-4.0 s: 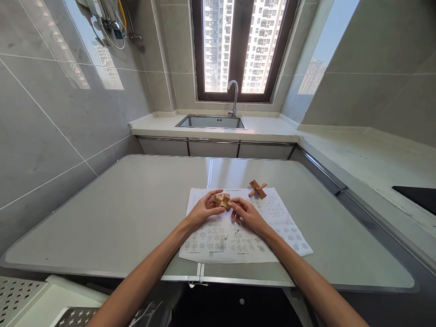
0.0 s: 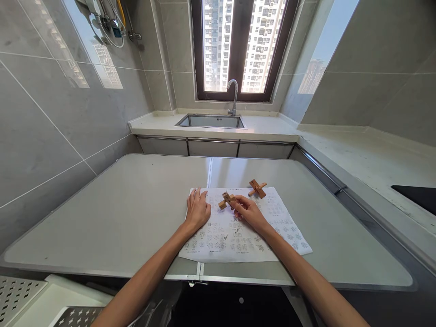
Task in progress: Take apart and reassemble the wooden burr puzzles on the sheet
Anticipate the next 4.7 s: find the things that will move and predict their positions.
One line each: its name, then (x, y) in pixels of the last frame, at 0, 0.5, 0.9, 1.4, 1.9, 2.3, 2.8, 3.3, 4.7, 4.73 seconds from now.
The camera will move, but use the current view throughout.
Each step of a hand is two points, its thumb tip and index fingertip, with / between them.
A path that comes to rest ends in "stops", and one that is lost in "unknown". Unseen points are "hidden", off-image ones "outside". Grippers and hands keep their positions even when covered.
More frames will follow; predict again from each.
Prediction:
light wooden notched puzzle piece: (228, 199) (228, 198) (229, 198) (228, 198) (234, 204) (234, 205) (230, 204) (229, 208) (209, 198) (209, 198)
light wooden notched puzzle piece: (208, 201) (199, 198) stops
light wooden notched puzzle piece: (222, 203) (224, 204) (224, 203) (224, 202) (227, 202) (225, 203) (218, 207) (222, 209) (206, 199) (206, 199)
left hand: (207, 204)/(209, 193) (220, 202)/(226, 208) (224, 204)/(225, 210) (223, 202)/(225, 209) (230, 212)/(229, 216) (226, 213)/(222, 216) (218, 211)/(212, 216) (224, 217)/(217, 217) (212, 201)/(209, 189) (211, 201)/(208, 189)
right hand: (232, 202)/(229, 203) (232, 201)/(230, 205) (228, 208)/(229, 207) (232, 203)/(230, 217) (237, 202)/(244, 216) (235, 202)/(241, 218) (231, 207)/(244, 216) (227, 213)/(239, 221) (229, 210)/(234, 218) (229, 210)/(234, 217)

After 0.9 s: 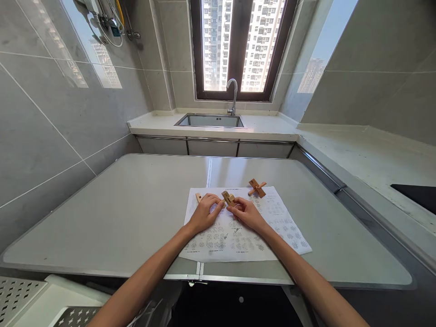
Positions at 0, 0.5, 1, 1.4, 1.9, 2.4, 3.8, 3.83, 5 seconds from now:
light wooden notched puzzle piece: (228, 198) (228, 198) (234, 204) (233, 204) (229, 203) (228, 208) (209, 197) (209, 197) hidden
light wooden notched puzzle piece: (223, 203) (223, 202) (226, 202) (225, 203) (217, 206) (222, 209) (206, 199) (206, 199) hidden
left hand: (224, 204)/(225, 210) (223, 202)/(225, 208) (230, 212)/(229, 216) (225, 213)/(221, 216) (218, 210)/(212, 215) (223, 217)/(217, 216) (211, 200)/(208, 189) (211, 200)/(208, 189) (214, 203)/(215, 191)
right hand: (227, 207)/(229, 207) (231, 203)/(229, 216) (236, 202)/(244, 216) (234, 201)/(241, 217) (231, 207)/(243, 216) (227, 213)/(238, 221) (229, 210)/(233, 217) (229, 210)/(233, 217) (246, 195)/(257, 185)

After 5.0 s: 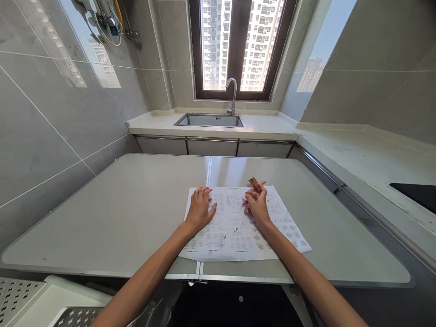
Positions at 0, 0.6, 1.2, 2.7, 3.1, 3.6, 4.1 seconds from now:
brown slotted wooden puzzle slat: (255, 185) (252, 185) (229, 197) (221, 211) (221, 210) (223, 206) (221, 206)
left hand: (214, 203)/(215, 191) (216, 204)/(217, 194) (228, 215)/(223, 188) (232, 226)/(229, 201) (231, 228)/(229, 202) (231, 226)/(225, 200) (220, 198)/(225, 199)
right hand: (246, 194)/(257, 184) (254, 187)/(250, 190) (236, 200)/(242, 203) (230, 205)/(232, 208) (230, 205)/(230, 207) (238, 196)/(236, 199) (237, 197)/(238, 200)

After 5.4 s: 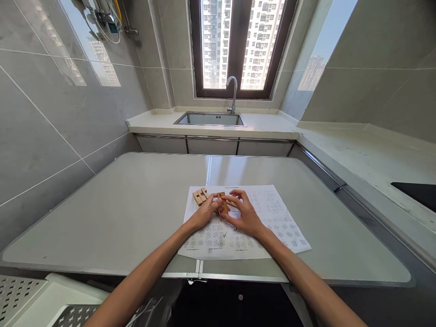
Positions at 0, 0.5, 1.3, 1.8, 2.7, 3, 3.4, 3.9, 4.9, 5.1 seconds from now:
left hand: (221, 198)/(225, 201) (219, 199)/(224, 197) (219, 199)/(222, 194) (218, 198)/(221, 194) (226, 206)/(229, 197) (228, 212)/(229, 197) (226, 211)/(224, 194) (227, 207)/(227, 192) (224, 201)/(230, 207) (223, 200)/(230, 204)
right hand: (224, 214)/(222, 199) (226, 212)/(223, 197) (224, 211)/(222, 196) (223, 211)/(221, 196) (227, 208)/(222, 194) (226, 209)/(223, 196) (226, 210)/(223, 195) (230, 207)/(225, 193) (232, 204)/(231, 189) (233, 204)/(230, 191)

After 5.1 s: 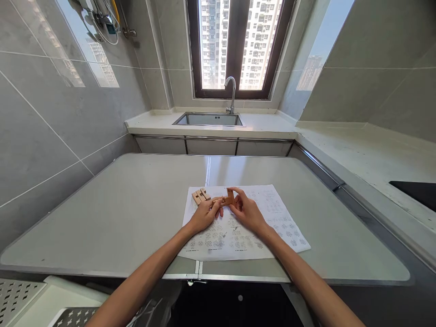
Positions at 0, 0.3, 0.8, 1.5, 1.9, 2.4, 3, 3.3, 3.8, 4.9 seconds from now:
brown slotted wooden puzzle slat: (221, 201) (221, 201) (220, 201) (225, 216) (227, 218) (226, 219) (227, 220) (227, 224) (220, 212) (213, 204)
brown slotted wooden puzzle slat: (228, 200) (228, 200) (228, 200) (230, 202) (230, 202) (228, 203) (229, 214) (228, 217) (221, 206) (209, 199)
brown slotted wooden puzzle slat: (230, 193) (231, 193) (231, 192) (232, 194) (232, 195) (230, 197) (227, 208) (225, 206) (220, 202) (206, 194)
left hand: (222, 201)/(229, 205) (223, 201)/(228, 208) (222, 200)/(229, 202) (226, 206)/(221, 215) (224, 208)/(219, 207) (223, 210)/(216, 212) (225, 213)/(221, 209) (232, 233)/(236, 212) (225, 214)/(223, 202) (218, 215)/(219, 221)
right hand: (232, 205)/(229, 191) (232, 205)/(230, 189) (232, 203)/(230, 189) (241, 196)/(238, 195) (241, 196)/(238, 195) (238, 199)/(234, 197) (232, 204)/(226, 204) (233, 203)/(227, 201) (234, 203)/(230, 200) (234, 205)/(230, 205)

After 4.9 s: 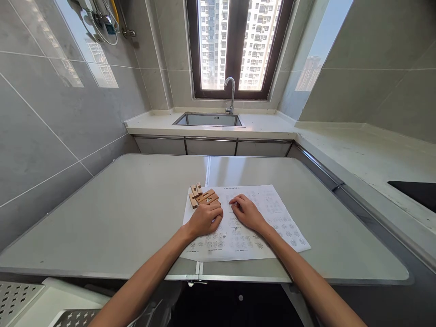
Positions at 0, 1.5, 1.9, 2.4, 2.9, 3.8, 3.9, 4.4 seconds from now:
light wooden notched puzzle piece: (199, 188) (199, 188) (194, 189) (190, 190) stops
left hand: (218, 215)/(220, 222) (211, 203)/(212, 212) (202, 190)/(205, 186) (195, 188)/(198, 189) (191, 191)/(188, 190) (191, 190)/(189, 189) (191, 190)/(189, 189) (194, 193)/(190, 189)

